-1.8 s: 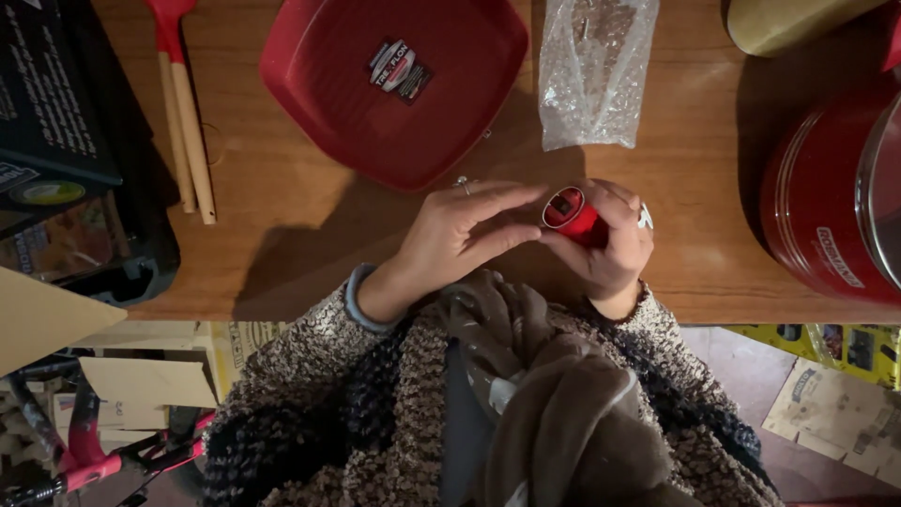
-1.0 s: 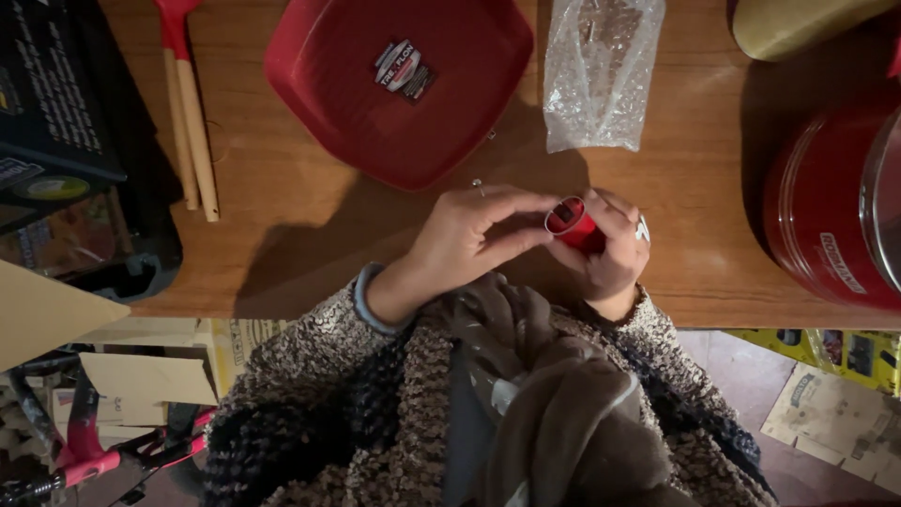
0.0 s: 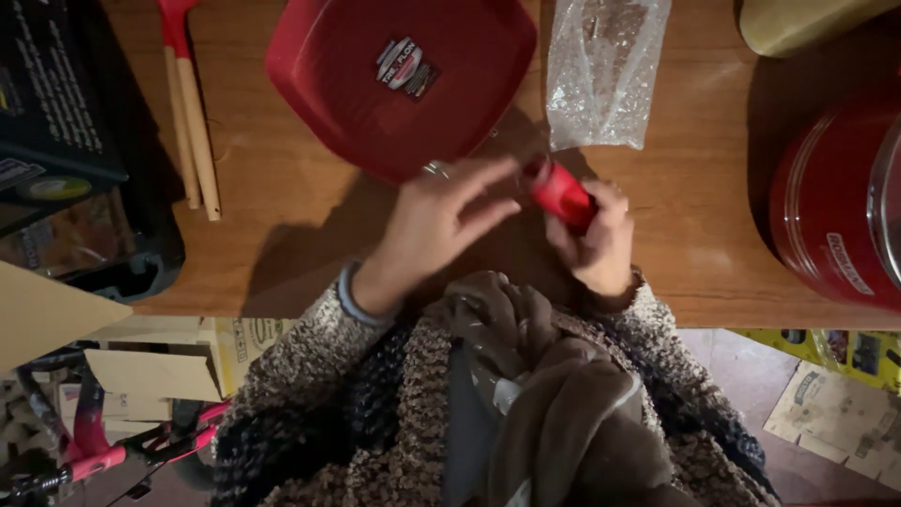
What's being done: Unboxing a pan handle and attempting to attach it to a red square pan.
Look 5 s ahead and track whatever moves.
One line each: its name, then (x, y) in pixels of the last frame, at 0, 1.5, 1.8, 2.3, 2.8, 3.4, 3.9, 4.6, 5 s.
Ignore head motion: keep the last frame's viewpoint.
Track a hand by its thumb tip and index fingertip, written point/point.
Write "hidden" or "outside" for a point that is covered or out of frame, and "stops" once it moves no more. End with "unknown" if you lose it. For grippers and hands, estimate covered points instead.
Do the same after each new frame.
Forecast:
red pan handle: (567, 197) (547, 174) (547, 175) (547, 174) (564, 180) (578, 170) (598, 207) (573, 211) (562, 215)
left hand: (515, 213)/(515, 170) (455, 173)/(462, 151) (467, 166)/(461, 155) (465, 164)/(461, 151) (464, 161)/(456, 151) (463, 158)/(456, 149) (465, 163)/(458, 152) (535, 197)/(533, 124) (527, 190)/(522, 127)
right hand: (552, 216)/(590, 182) (526, 186)/(552, 150) (524, 186)/(547, 149) (529, 183)/(549, 150) (549, 194)/(568, 159) (567, 187)/(601, 156) (567, 215)/(621, 193) (600, 196)/(552, 184) (585, 193)/(539, 191)

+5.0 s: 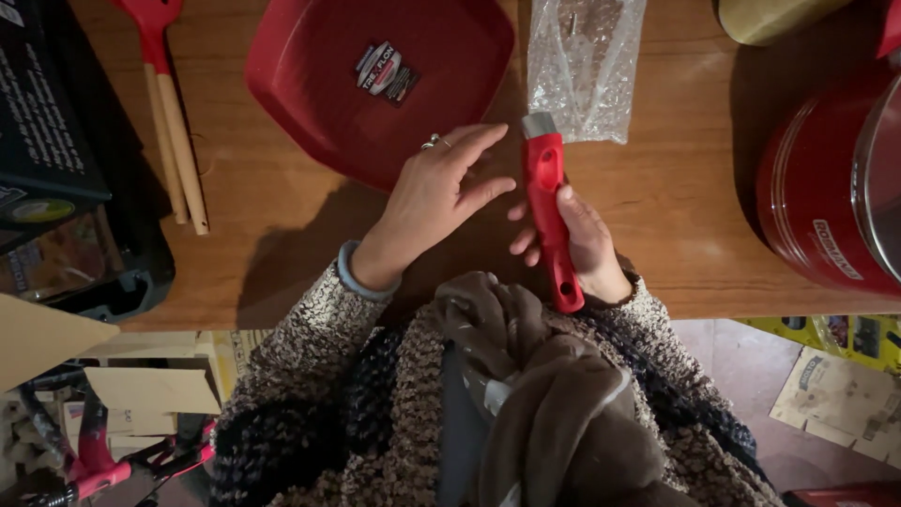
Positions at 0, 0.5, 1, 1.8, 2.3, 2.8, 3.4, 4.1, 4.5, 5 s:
red pan handle: (550, 211) (543, 207) (544, 186) (521, 162) (530, 146) outside outside outside outside outside
red square pan: (381, 76) (381, 76) (380, 70) (376, 70) (373, 68) (414, 57) (519, 193) (559, 122) (572, 121) (586, 130)
left hand: (511, 188)/(503, 126) (491, 183)/(479, 130) (437, 170)/(437, 145) (449, 143)/(455, 119) (443, 140)/(467, 111) (438, 99)/(441, 44) (516, 165)/(550, 72) (542, 31)/outside outside (591, 105)/outside
right hand: (572, 188)/(527, 189) (560, 187)/(528, 178) (532, 205)/(543, 157) (520, 188)/(526, 139) (534, 181)/(524, 141) outside outside outside outside outside

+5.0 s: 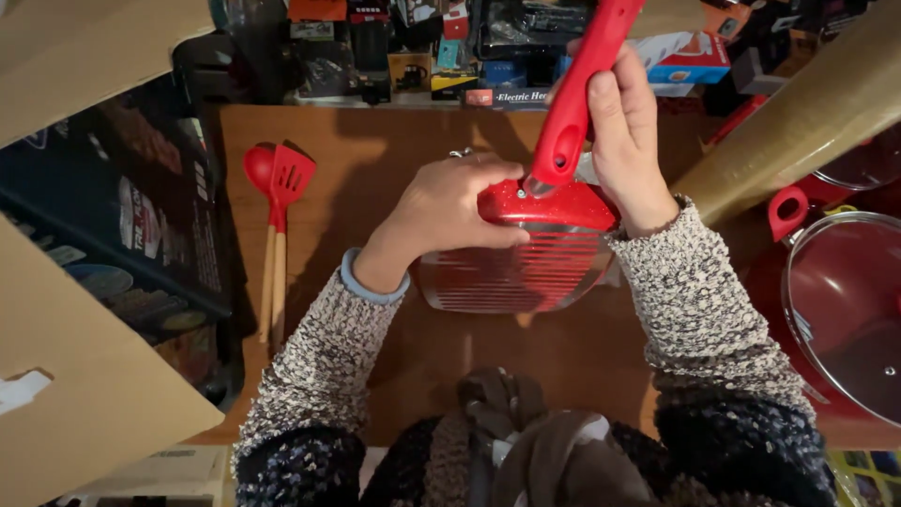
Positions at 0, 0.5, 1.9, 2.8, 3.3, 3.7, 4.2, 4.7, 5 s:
red pan handle: (584, 85) (570, 86) (585, 142) (590, 134) (601, 174) (546, 149) (480, 125) (423, 125) (420, 135)
red square pan: (518, 251) (520, 251) (529, 279) (524, 277) (529, 290) (541, 278) (535, 270) (526, 261) (518, 261)
clear bubble wrap bag: (521, 222) (521, 222) (521, 222) (521, 222) (521, 222) (521, 222) (589, 214) (593, 214) (580, 209)
left hand: (521, 241)/(519, 170) (532, 237)/(532, 174) (548, 264)/(524, 208) (549, 264)/(536, 218) (544, 297)/(562, 262) (528, 276)/(542, 244) (506, 269)/(510, 235) (484, 272)/(484, 233) (480, 275)/(481, 239)
right hand: (602, 75)/(580, 48) (577, 94)/(561, 66) (554, 214)/(557, 165) (557, 212)/(565, 146) (568, 248)/(563, 210) (624, 174)/(609, 144) (601, 247)/(594, 227) (597, 220)/(585, 208) (575, 215)/(570, 213)

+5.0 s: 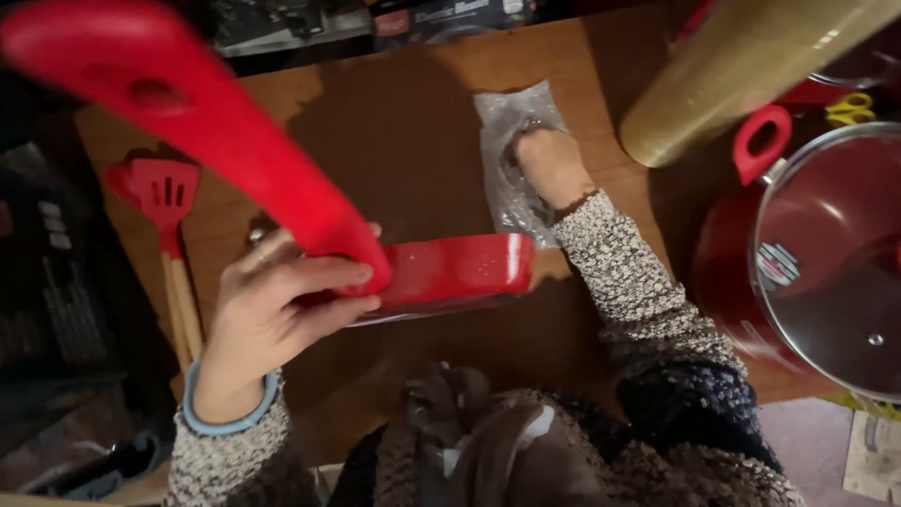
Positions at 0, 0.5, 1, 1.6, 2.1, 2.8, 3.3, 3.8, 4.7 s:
red pan handle: (232, 148) (385, 126) (370, 117) (344, 142) (361, 131) (336, 151) (386, 115) (377, 126) (380, 119)
red square pan: (417, 279) (403, 307) (372, 339) (332, 366) (343, 359) (346, 352) (366, 331) (356, 342) (357, 341)
small metal screw: hidden hidden hidden (407, 256) (409, 261) (333, 305) (376, 190) (363, 217) (364, 264)
clear bubble wrap bag: (515, 158) (494, 175) (367, 262) stops
left hand: (374, 304)/(358, 266) (387, 300)/(395, 265) (389, 311)/(385, 267) (379, 308)/(360, 266) (385, 307)/(372, 263) (385, 303)/(364, 262) (400, 276)/(342, 207) (361, 283)/(321, 203) (399, 293)/(345, 209)
right hand: (522, 153)/(516, 152) (525, 163)/(521, 156) (540, 149)/(536, 136) (423, 250)/(417, 242) (423, 256)/(421, 248) (333, 302)/(348, 268) (390, 182)/(388, 160) (371, 213)/(378, 194) (369, 267)/(371, 239)

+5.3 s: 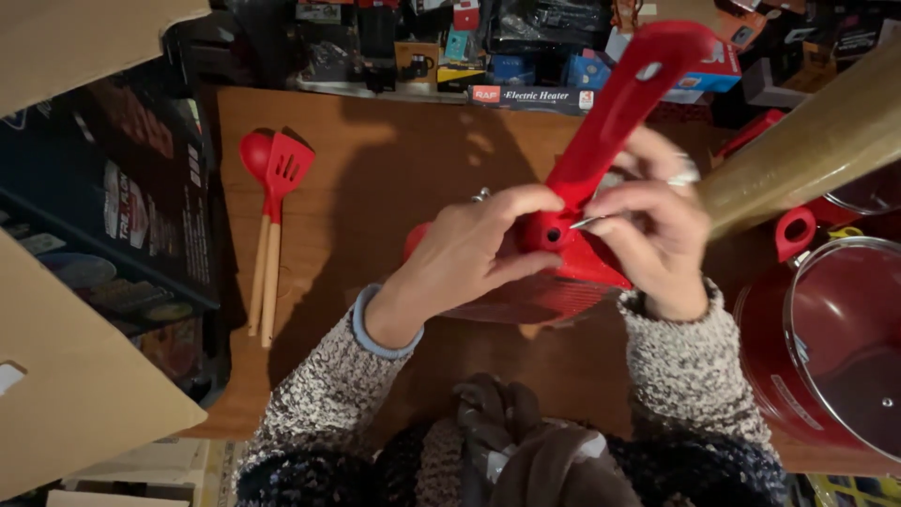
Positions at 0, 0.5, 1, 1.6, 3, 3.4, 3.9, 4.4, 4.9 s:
red pan handle: (614, 124) (614, 111) (609, 110) (614, 112) (614, 120) (624, 131) (627, 116) (656, 114) (675, 117)
small metal screw: (580, 223) (563, 224) (560, 221) (560, 222) (558, 226) (563, 235) (564, 231) (577, 216) hidden
right hand: (587, 219)/(595, 203) (565, 235)/(577, 209) (574, 226)/(563, 207) (576, 226)/(576, 209) (599, 224)/(610, 203) (584, 207)/(583, 163) (587, 196)/(584, 161) (615, 178)/(611, 153) (653, 163)/(640, 150)

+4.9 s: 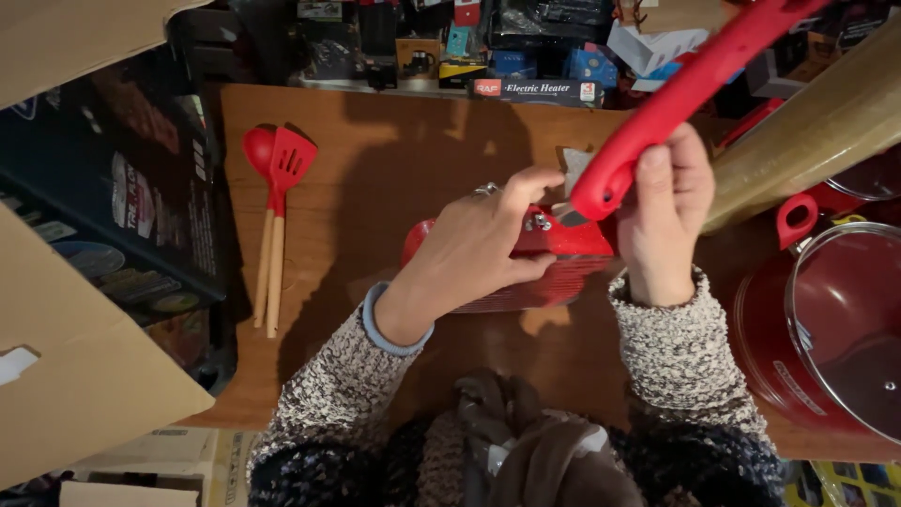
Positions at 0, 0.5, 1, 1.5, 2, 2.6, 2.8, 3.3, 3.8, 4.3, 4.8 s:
red pan handle: (676, 104) (735, 194) (650, 309) (569, 351) (568, 355) (559, 333) (551, 331) (555, 331) (554, 327) (561, 324) (579, 340)
red square pan: (515, 270) (513, 267) (482, 240) (458, 236) (451, 241) stops
left hand: (550, 258)/(548, 171) (541, 288)/(546, 220) (501, 287)/(500, 245) (479, 295)/(478, 287) (466, 319)/(477, 296) (512, 347)/(511, 313) (523, 347)/(519, 309) (531, 348)/(529, 310) (526, 344)/(522, 306) (518, 347)/(515, 312) (517, 359)/(503, 328)
right hand: (654, 152)/(641, 139) (700, 230)/(702, 202) (604, 302)/(633, 277) (567, 350)/(567, 343) (556, 353)/(563, 348) (554, 353)/(562, 313) (584, 328)/(557, 312) (588, 325)/(563, 318) (589, 326)/(565, 315) (572, 334)/(562, 312) (552, 343)/(559, 325)

